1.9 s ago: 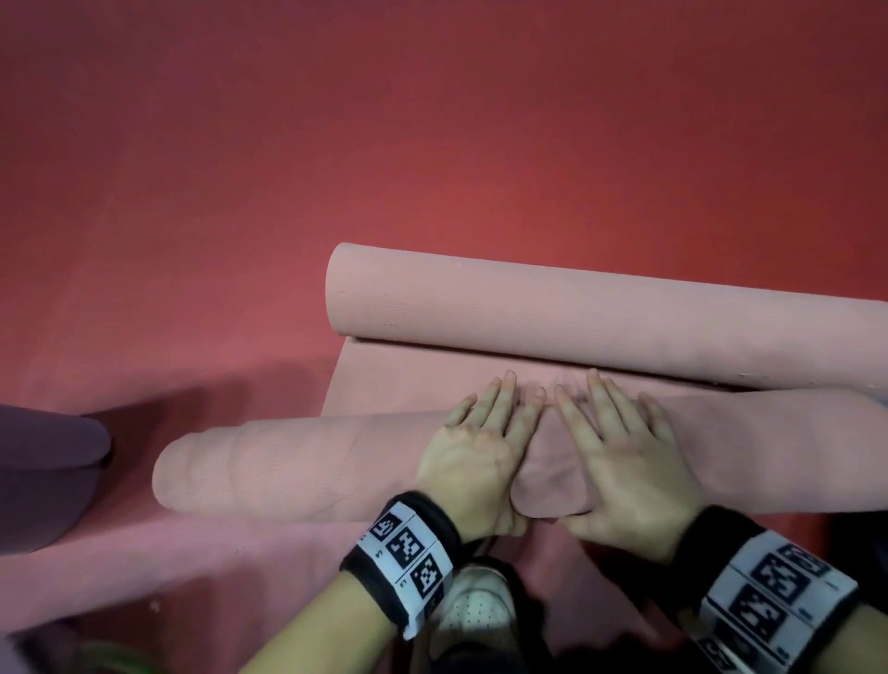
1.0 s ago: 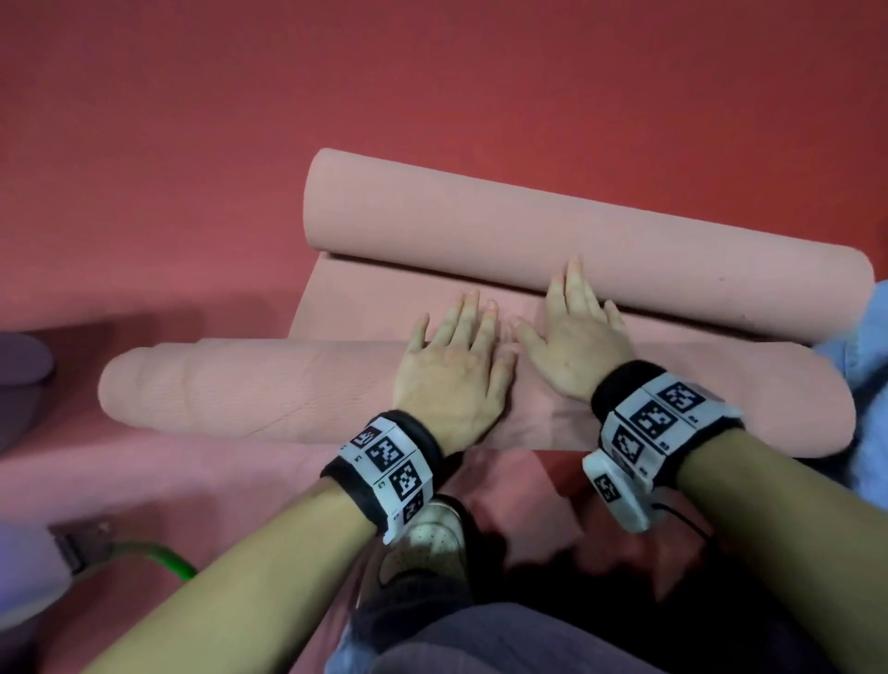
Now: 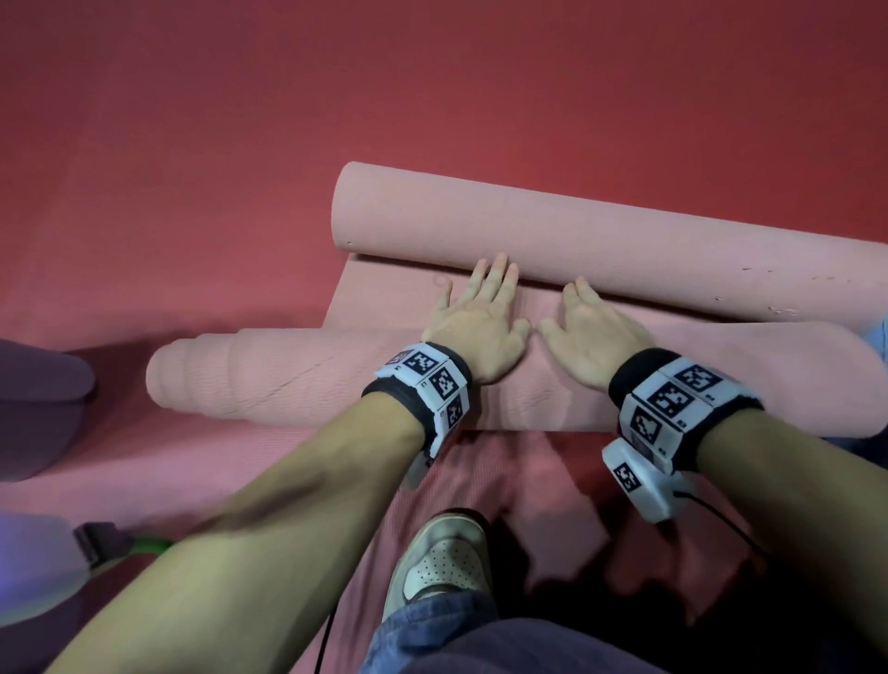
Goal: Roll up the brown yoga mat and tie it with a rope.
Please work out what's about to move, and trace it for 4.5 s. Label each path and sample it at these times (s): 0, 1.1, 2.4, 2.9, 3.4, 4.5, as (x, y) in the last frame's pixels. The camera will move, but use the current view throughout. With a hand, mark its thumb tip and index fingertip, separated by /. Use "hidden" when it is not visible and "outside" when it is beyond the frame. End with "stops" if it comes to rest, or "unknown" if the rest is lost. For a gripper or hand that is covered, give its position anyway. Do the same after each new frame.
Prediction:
pinkish-brown yoga mat: (538, 372) (541, 322) (544, 299) (539, 331) (520, 392) (530, 344)
left hand: (520, 318)/(510, 264) (528, 264)/(511, 223) (510, 360)/(510, 226) (500, 390)/(508, 271) (499, 463)/(486, 340) (517, 279)/(496, 250)
right hand: (545, 314)/(573, 277) (552, 270)/(581, 236) (568, 365)/(559, 233) (571, 389)/(561, 274) (540, 449)/(547, 330) (547, 297)/(589, 257)

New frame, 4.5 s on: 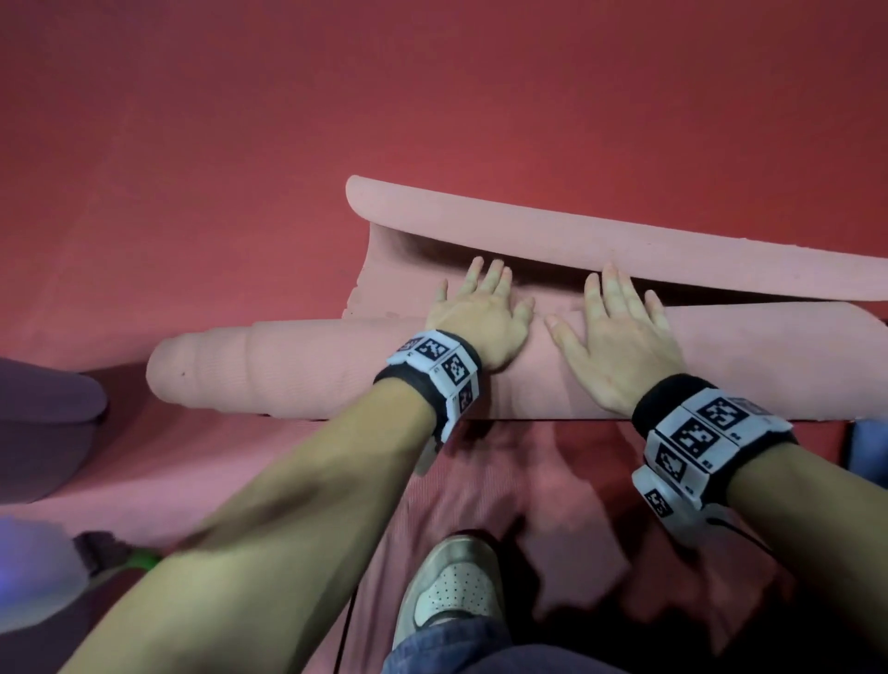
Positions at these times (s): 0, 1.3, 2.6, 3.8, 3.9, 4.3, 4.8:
pinkish-brown yoga mat: (538, 361) (546, 319) (546, 279) (530, 393) (530, 388) (534, 362) (544, 328)
left hand: (525, 297)/(503, 268) (524, 284)/(499, 237) (486, 334)/(508, 218) (495, 465)/(489, 328) (504, 463)/(488, 329) (540, 411)/(496, 317) (541, 299)/(497, 247)
right hand: (555, 315)/(596, 273) (553, 271)/(587, 231) (587, 328)/(598, 213) (555, 404)/(595, 340) (557, 385)/(594, 323) (556, 323)/(583, 270) (544, 385)/(581, 283)

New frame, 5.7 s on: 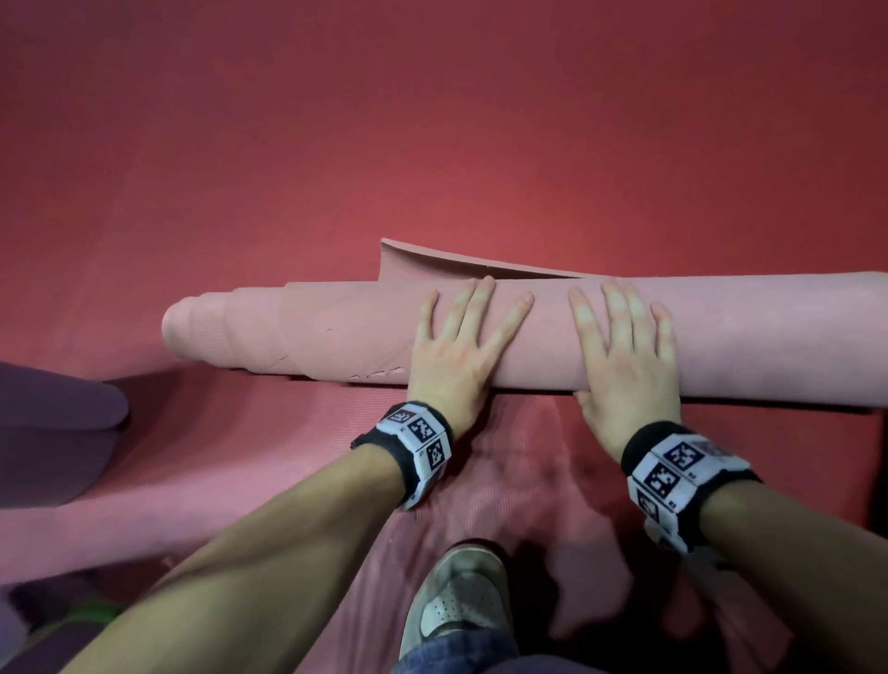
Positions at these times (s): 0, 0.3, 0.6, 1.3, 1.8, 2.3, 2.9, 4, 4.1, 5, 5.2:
pinkish-brown yoga mat: (548, 336) (546, 391) (546, 413) (548, 366) (548, 330) (558, 316) (570, 280) hidden hidden hidden hidden
left hand: (469, 378)/(517, 297) (485, 444)/(519, 355) (484, 472)/(517, 367) (514, 461)/(523, 332) (515, 400)/(530, 267) (522, 408)/(547, 273) (521, 328)/(551, 220) unknown
right hand: (595, 400)/(586, 298) (603, 461)/(591, 358) (580, 482)/(586, 375) (558, 315)/(573, 259) (556, 350)/(579, 287) (579, 397)/(594, 324) (604, 336)/(607, 319) unknown

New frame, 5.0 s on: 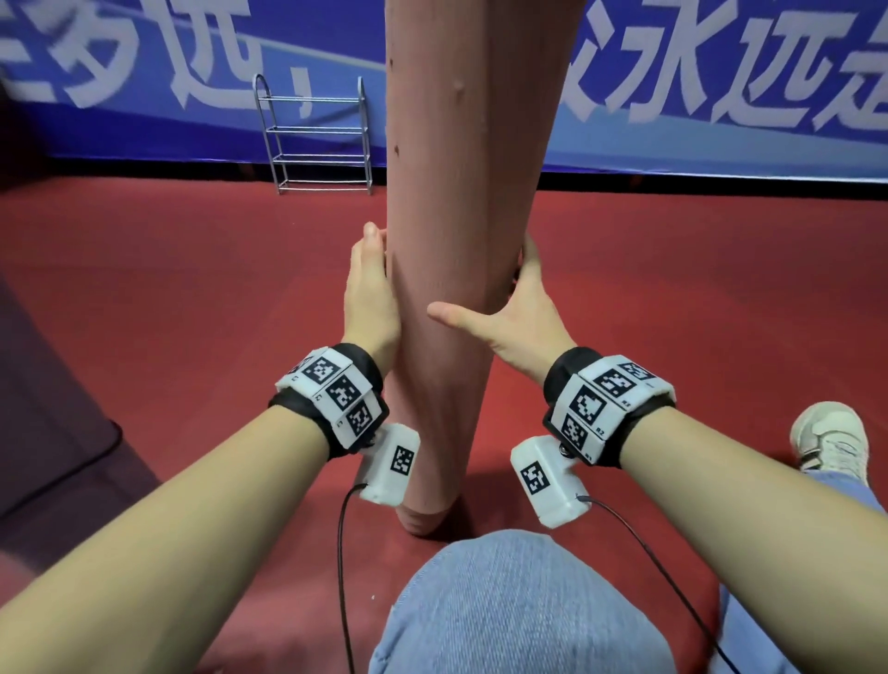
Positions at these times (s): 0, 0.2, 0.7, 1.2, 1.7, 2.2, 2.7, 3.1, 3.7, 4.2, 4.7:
pinkish-brown yoga mat: (455, 257) (459, 268) (443, 282) (448, 298) (445, 319) (440, 347) (430, 381) (436, 373) (431, 379) (429, 389) (429, 389)
left hand: (373, 214)/(399, 225) (389, 197)/(402, 213) (354, 206)/(382, 207) (400, 223)/(374, 191) (400, 178)/(355, 138) (391, 242)/(359, 203) (395, 320)/(360, 283) (423, 346)/(360, 306) (388, 366)/(333, 320) (280, 531)/(247, 476) outside
right hand: (431, 307)/(514, 222) (425, 284)/(521, 209) (420, 307)/(496, 231) (440, 263)/(512, 191) (462, 49)/(482, 34) (455, 113)/(452, 62) (454, 193)/(439, 153) (427, 220)/(439, 176) (342, 305)/(325, 277) (149, 463)/(168, 464) outside

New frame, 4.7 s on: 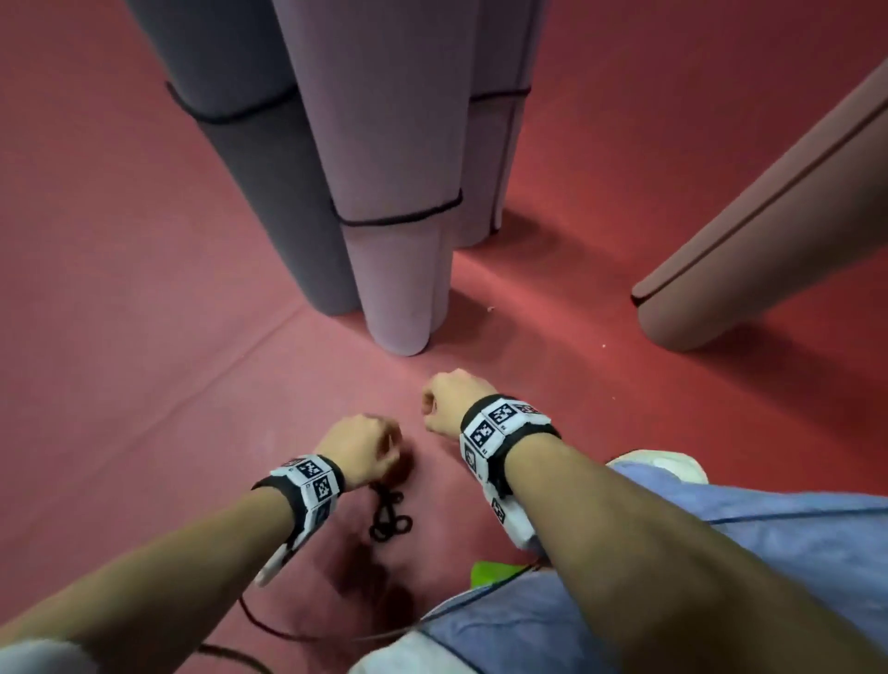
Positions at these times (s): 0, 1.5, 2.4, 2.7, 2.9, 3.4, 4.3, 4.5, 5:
black rope loop: (388, 511) outside outside outside outside outside outside outside outside
left hand: (396, 451)/(394, 448) outside outside outside outside outside outside outside (806, 142)/(798, 152)
right hand: (429, 421)/(423, 420) outside outside outside outside outside outside outside outside

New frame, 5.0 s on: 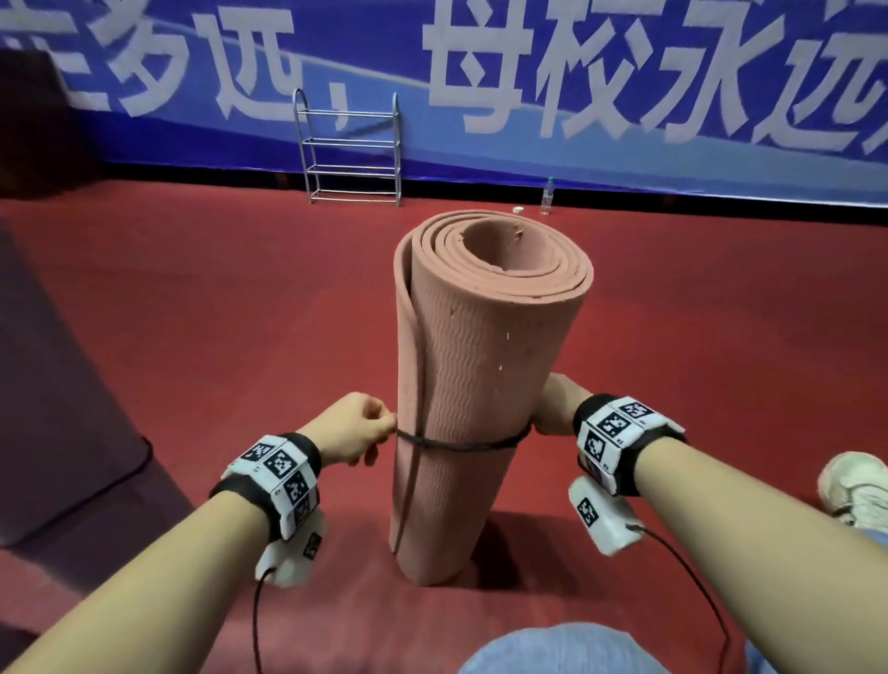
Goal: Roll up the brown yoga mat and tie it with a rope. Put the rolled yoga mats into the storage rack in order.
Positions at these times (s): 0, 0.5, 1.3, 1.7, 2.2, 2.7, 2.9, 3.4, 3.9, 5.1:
pinkish-brown yoga mat: (469, 410) (469, 410) (510, 366) (546, 237) outside hidden hidden outside outside outside
black rope loop: (463, 446) (452, 424) (479, 413) (503, 365) outside hidden hidden outside outside outside
left hand: (385, 423)/(379, 440) (377, 336)/(390, 356) (436, 210)/(479, 224) (468, 184)/(472, 218) outside unknown
right hand: (529, 405)/(523, 412) (527, 357)/(524, 383) (545, 205)/(506, 219) (557, 206)/(528, 216) outside outside outside outside outside outside

